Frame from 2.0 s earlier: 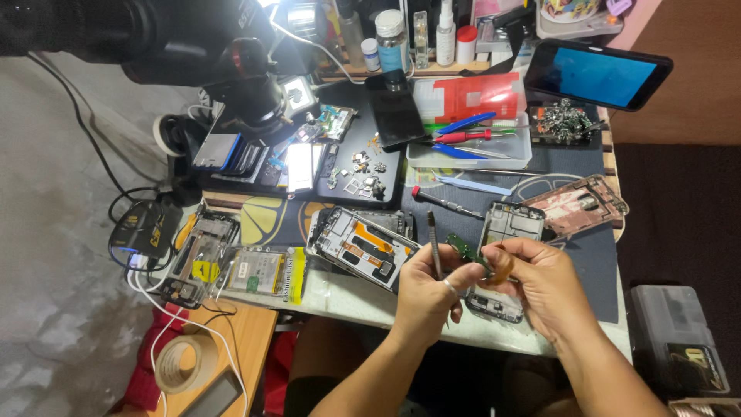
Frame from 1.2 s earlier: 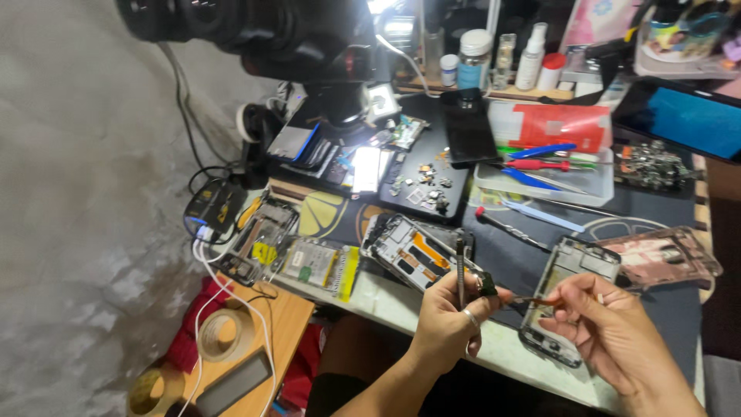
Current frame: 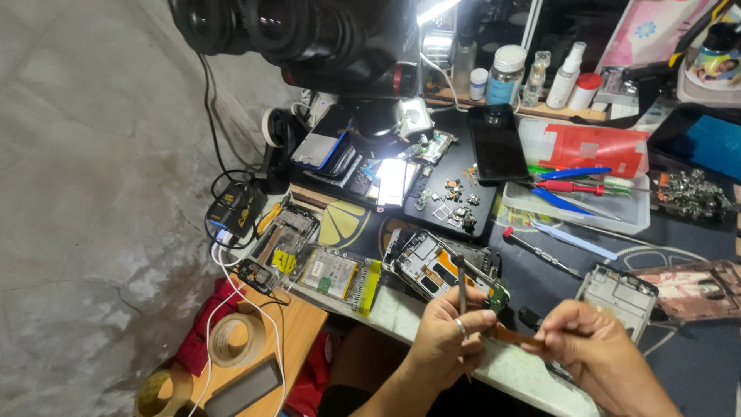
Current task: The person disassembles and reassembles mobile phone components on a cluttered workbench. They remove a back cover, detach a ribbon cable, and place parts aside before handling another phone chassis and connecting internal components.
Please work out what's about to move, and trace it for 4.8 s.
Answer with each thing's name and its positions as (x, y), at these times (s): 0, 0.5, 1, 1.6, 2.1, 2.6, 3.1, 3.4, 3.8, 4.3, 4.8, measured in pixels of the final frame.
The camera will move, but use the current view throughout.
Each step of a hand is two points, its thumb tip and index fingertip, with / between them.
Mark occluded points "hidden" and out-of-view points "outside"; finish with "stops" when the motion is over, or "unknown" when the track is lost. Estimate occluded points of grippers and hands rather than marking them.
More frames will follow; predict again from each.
green circuit board with orange ribbon cable: (499, 315) (488, 314) (462, 276) (449, 261) (514, 293) (523, 301) (525, 278) (489, 190) (484, 140) stops
metal craft knife: (462, 295) (446, 294) (419, 279) (407, 275) (467, 296) (480, 303) (496, 293) (462, 224) (470, 142) (480, 139) (470, 142)
left hand: (487, 312)/(484, 300) (477, 310)/(474, 302) (447, 281)/(445, 279) (440, 272)/(421, 245) (515, 306)/(486, 286) (493, 308)/(493, 282) (487, 300)/(499, 279) (475, 223)/(473, 209) (479, 161)/(468, 153) (493, 160)/(477, 153) (467, 161)/(461, 156)
right hand: (548, 329)/(544, 326) (551, 309)/(530, 305) (542, 316)/(530, 306) (651, 286)/(631, 286) (529, 306)/(520, 302) (540, 301)/(534, 299) (549, 301)/(539, 285) (556, 296)/(543, 283) (539, 309)/(535, 298) (542, 305)/(537, 296) (585, 286)/(575, 277)

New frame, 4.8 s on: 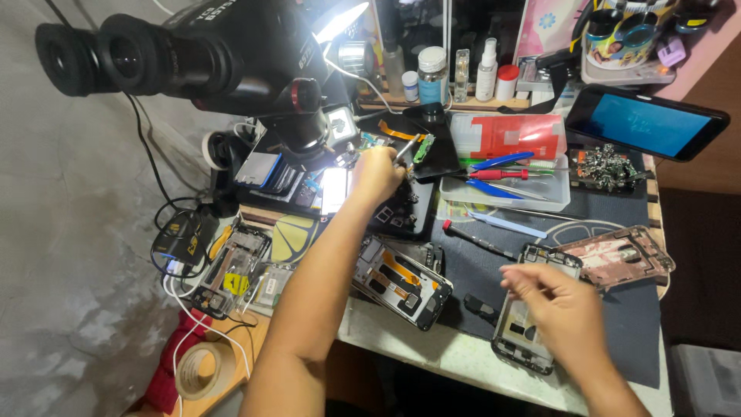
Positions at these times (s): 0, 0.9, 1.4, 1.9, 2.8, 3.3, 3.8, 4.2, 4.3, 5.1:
metal craft knife: (403, 151) (422, 237) (471, 357) (447, 344) (359, 315) (389, 318) (412, 327) stops
grey metal phone midframe: (534, 310) (543, 315) (538, 308) (551, 308) (377, 264) (404, 263) (430, 266) (431, 270) (434, 271) (433, 276)
small black speaker module: (480, 308) (480, 308) (480, 308) (480, 308) (474, 322) (465, 329) (463, 319) hidden hidden hidden
left hand: (403, 169)/(397, 165) (436, 223)/(429, 228) (487, 372)/(491, 371) (480, 369)/(473, 345) (378, 312)/(387, 295) (407, 319)/(414, 297) (435, 330)/(439, 304) (437, 330)/(440, 303) (438, 330)/(441, 303) (431, 330)/(438, 312)
right hand: (513, 277)/(506, 270) (563, 276)/(588, 258) (556, 270)/(572, 262) (598, 266)/(604, 257) (492, 322)/(492, 313) (484, 329)/(484, 313) (485, 309)/(485, 300) (474, 312)/(480, 295) (480, 311)/(479, 293) (475, 320)/(468, 310)

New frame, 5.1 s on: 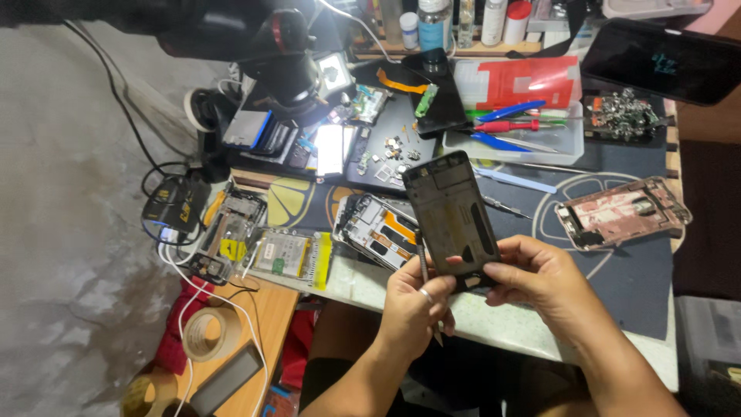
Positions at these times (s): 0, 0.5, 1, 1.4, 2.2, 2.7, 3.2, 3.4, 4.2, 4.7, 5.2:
metal craft knife: (426, 281) (425, 274) (423, 277) (421, 275) (402, 291) (339, 310) (136, 289) (137, 287) (286, 319) (231, 230) (179, 147)
grey metal phone midframe: (453, 222) (453, 223) (455, 223) (470, 225) (467, 228) (400, 250) (183, 250) (187, 250) (266, 249) (241, 239) (241, 118)
left hand: (448, 280)/(455, 262) (452, 276)/(457, 261) (457, 281)/(452, 268) (455, 283)/(451, 267) (438, 292)/(442, 280) (360, 291)/(363, 282) (155, 284)/(145, 274) (160, 280)/(152, 273) (268, 317)/(275, 279) (226, 289)/(226, 263) (217, 135)/(219, 137)
right hand: (493, 269)/(485, 259) (494, 265)/(486, 253) (479, 284)/(477, 272) (474, 290)/(471, 271) (460, 306)/(456, 276) (445, 323)/(432, 286) (472, 279)/(462, 271) (472, 276)/(462, 268) (474, 274)/(465, 268) (477, 275)/(468, 268) (475, 264)/(473, 255)

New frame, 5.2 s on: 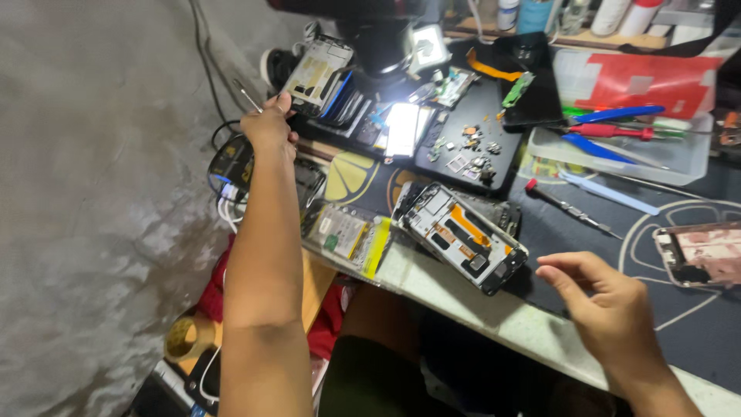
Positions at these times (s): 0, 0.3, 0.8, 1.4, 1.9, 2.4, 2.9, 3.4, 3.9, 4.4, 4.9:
metal craft knife: (250, 98) (268, 86) (319, 200) (446, 265) (367, 258) (430, 268) (405, 265) (375, 274) (413, 274) (465, 315) (521, 283)
grey metal phone midframe: (316, 75) (324, 76) (331, 81) stops
phone chassis with orange flex cables: (463, 237) (465, 230) (467, 232) (475, 231) (378, 209) (446, 233) (421, 230) (390, 237) (432, 232) (533, 322) (580, 311)
white-edged phone with grey panel: hidden hidden hidden (420, 226) (420, 226) (485, 228) (466, 215) (460, 219) (468, 214) (458, 219) (458, 219)
left hand: (287, 91)/(288, 94) (300, 91)/(293, 95) (349, 200)/(344, 196) (478, 263)/(481, 269) (392, 241)/(387, 242) (454, 259)/(454, 260) (430, 259)/(427, 266) (403, 267)/(402, 267) (439, 263)/(440, 266) (486, 317)/(500, 306) (534, 286)/(536, 271)
right hand: (546, 273)/(544, 262) (516, 273)/(526, 253) (479, 289)/(518, 234) (483, 295)/(549, 249) (623, 287)/(635, 291) (485, 298)/(504, 235) (484, 265)/(509, 209) (477, 268)/(511, 213) (482, 270)/(518, 209) (616, 303)/(623, 299) (608, 326)/(624, 268)

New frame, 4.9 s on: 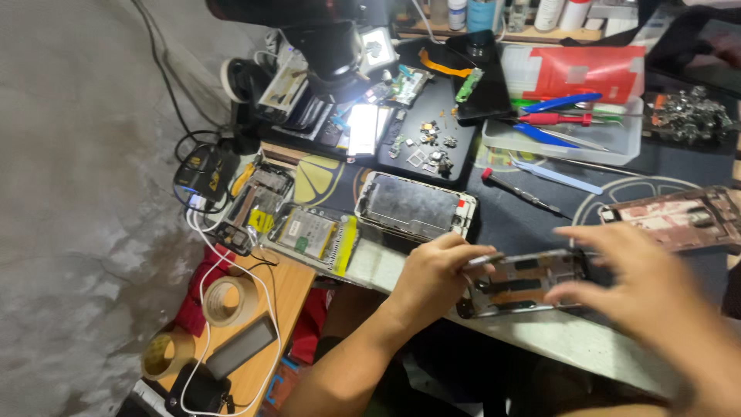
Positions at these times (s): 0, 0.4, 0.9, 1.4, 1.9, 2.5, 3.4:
metal craft knife: (477, 263) (378, 255) (380, 258) (381, 249) (418, 234) (550, 170) (540, 167)
phone chassis with orange flex cables: (523, 281) (509, 285) (511, 286) (506, 288) (515, 296) (522, 294) (531, 284)
red-capped precision screwdriver: (526, 195) (526, 195) (526, 195) (526, 195) (526, 195) (526, 195) (429, 245)
left hand: (490, 265)/(491, 250) (355, 229)/(397, 238) (376, 247)/(403, 247) (402, 252)/(396, 226) (434, 249)/(439, 219) (529, 175)/(533, 173) (442, 248)/(447, 228)
right hand: (564, 294)/(574, 238) (542, 316)/(542, 244) (540, 327)/(557, 259) (498, 324)/(496, 258) (512, 330)/(515, 264) (518, 333)/(521, 262) (519, 319)/(520, 250)

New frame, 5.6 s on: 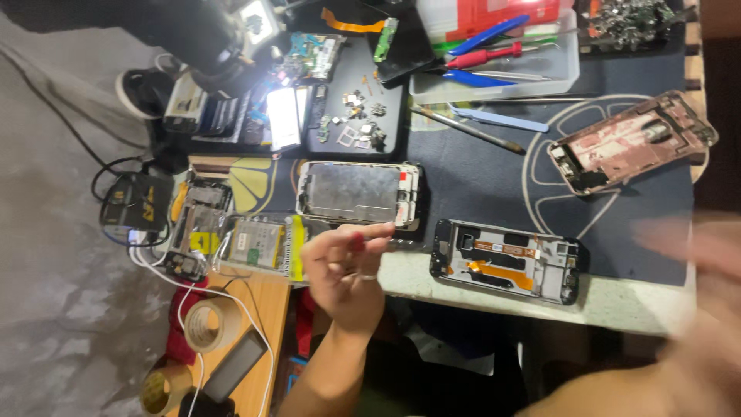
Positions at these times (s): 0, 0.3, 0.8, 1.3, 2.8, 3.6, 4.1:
phone chassis with orange flex cables: (506, 263) (491, 253) (489, 255) (497, 264) (496, 259) stops
red-capped precision screwdriver: (368, 244) (399, 236) (413, 243) (426, 244) hidden hidden hidden
left hand: (379, 240)/(348, 231) (408, 223)/(382, 215) (434, 217)/(418, 208) (445, 215)/(437, 202) (440, 218)/(444, 196) stops
right hand: (630, 281)/(654, 231) (451, 289)/(458, 212) (456, 283)/(458, 216) (645, 150)/(632, 174) (447, 232)/(453, 221) stops

